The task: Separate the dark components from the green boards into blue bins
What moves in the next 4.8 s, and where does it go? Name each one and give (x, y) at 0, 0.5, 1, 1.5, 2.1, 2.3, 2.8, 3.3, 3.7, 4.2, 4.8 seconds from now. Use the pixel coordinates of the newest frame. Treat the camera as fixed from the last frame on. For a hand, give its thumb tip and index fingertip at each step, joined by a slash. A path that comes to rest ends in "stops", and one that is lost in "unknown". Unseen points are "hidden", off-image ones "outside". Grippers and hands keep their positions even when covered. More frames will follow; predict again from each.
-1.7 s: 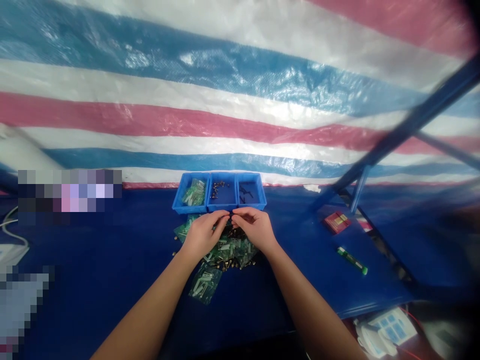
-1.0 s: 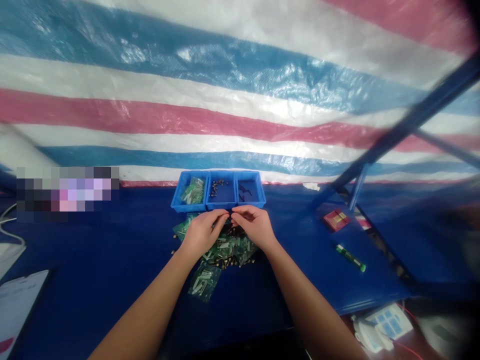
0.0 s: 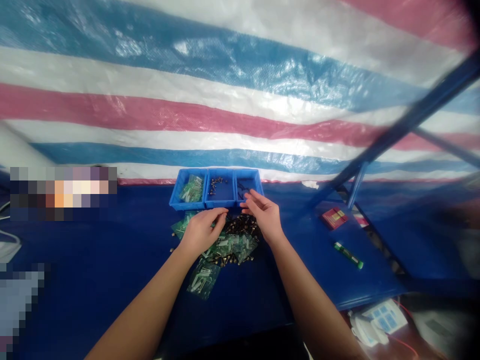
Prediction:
small dark component: hidden hidden hidden (250, 212) (231, 215) (232, 213) (230, 212) stops
right hand: (248, 201)/(249, 192) (254, 204)/(250, 199) (255, 208)/(251, 207) (255, 216)/(249, 213) (239, 218)/(235, 220) (235, 219)/(231, 219) (235, 216)/(230, 214) (234, 213)/(231, 210) stops

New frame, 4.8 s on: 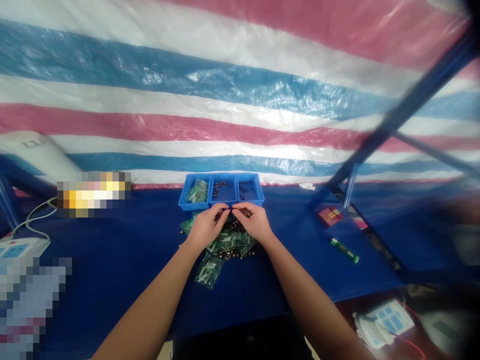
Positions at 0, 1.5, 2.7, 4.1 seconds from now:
green board in clear bag: (209, 270) (209, 270) (210, 255) (233, 206)
left hand: (228, 214)/(228, 208) (227, 213)/(228, 208) (209, 203)/(211, 200) (226, 210)/(226, 209)
right hand: (235, 212)/(233, 208) (240, 205)/(240, 203) (208, 261)/(206, 257) (240, 205)/(239, 205)

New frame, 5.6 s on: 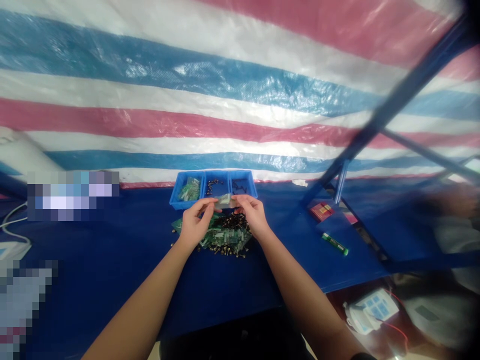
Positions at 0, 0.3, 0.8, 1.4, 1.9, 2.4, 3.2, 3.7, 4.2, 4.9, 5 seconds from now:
green board in clear bag: (224, 202) (224, 204) (224, 203) (224, 203) (224, 204) (225, 206) (224, 203) (223, 206) (196, 187) (189, 188) (189, 188)
left hand: (215, 207)/(217, 203) (218, 208)/(216, 204) (216, 207)/(216, 206) (217, 208)/(215, 203) (219, 209)/(214, 196) (219, 210)/(217, 199) (218, 211)/(219, 207) (217, 209)/(216, 200) (193, 195)/(191, 191) (194, 198)/(196, 195) (195, 198)/(197, 195)
right hand: (237, 198)/(232, 199) (233, 203)/(236, 200) (233, 203)/(233, 202) (233, 203)/(234, 201) (233, 203)/(231, 201) (232, 204)/(235, 194) (234, 201)/(234, 201) (230, 206)/(230, 204) (235, 201)/(232, 200) (216, 252)/(214, 233) (215, 249)/(214, 234)

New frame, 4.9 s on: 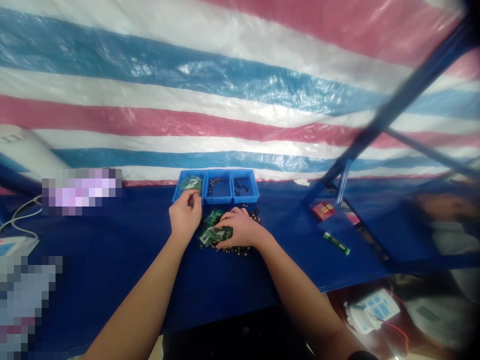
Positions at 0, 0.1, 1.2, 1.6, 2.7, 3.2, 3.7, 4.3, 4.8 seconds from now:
green board in clear bag: (215, 235) (214, 235) (225, 204) (227, 205) (224, 204) (224, 204) (224, 199) (226, 203) (226, 203)
left hand: (197, 196)/(199, 193) (198, 196)/(200, 193) (218, 204)/(219, 206) (221, 206)/(221, 206) (218, 204)/(212, 193) (218, 205)/(217, 199) (217, 203)/(219, 202) (221, 204)/(215, 195) (220, 205)/(218, 203)
right hand: (218, 249)/(216, 231) (217, 246)/(216, 232) (233, 203)/(230, 199) (236, 200)/(232, 198) (233, 203)/(231, 200) (233, 202)/(232, 200) (235, 199)/(232, 202) (232, 205)/(234, 202) (232, 205)/(233, 203)

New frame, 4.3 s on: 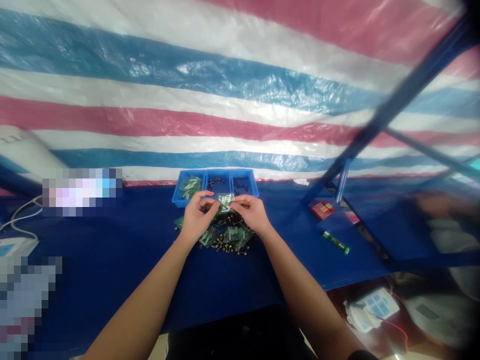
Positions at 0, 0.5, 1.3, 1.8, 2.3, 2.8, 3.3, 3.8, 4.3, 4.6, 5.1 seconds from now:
left hand: (220, 205)/(214, 195) (219, 205)/(218, 204) (220, 201)/(216, 202) (220, 206)/(218, 208) (215, 207)/(217, 206) (222, 208)/(216, 203) (221, 210)/(221, 207) (221, 210)/(221, 208) (221, 211)/(220, 203) (221, 211)/(223, 209) (224, 212)/(221, 208)
right hand: (231, 206)/(233, 202) (232, 205)/(233, 203) (233, 203)/(234, 197) (235, 205)/(235, 207) (236, 204)/(232, 205) (237, 205)/(236, 202) (241, 201)/(236, 204) (236, 207)/(240, 196) (237, 207)/(237, 205) (238, 206)/(236, 206) (235, 209)/(236, 209)

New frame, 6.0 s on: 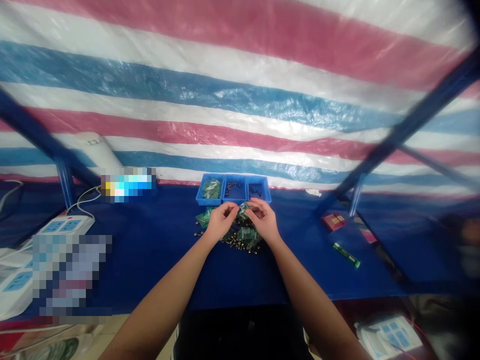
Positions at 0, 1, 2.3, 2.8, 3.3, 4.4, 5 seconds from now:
green board in clear bag: (244, 210) (213, 188) stops
green board in clear bag: (247, 235) (247, 233) (244, 212) stops
left hand: (239, 209)/(238, 211) (224, 203)/(227, 202) (240, 211)/(240, 211) (239, 211)/(238, 209) (239, 212)/(238, 202) (240, 212)/(239, 211) (239, 212)/(239, 210)
right hand: (249, 211)/(251, 201) (243, 247)/(241, 229) (250, 211)/(251, 214) (250, 211)/(251, 212) stops

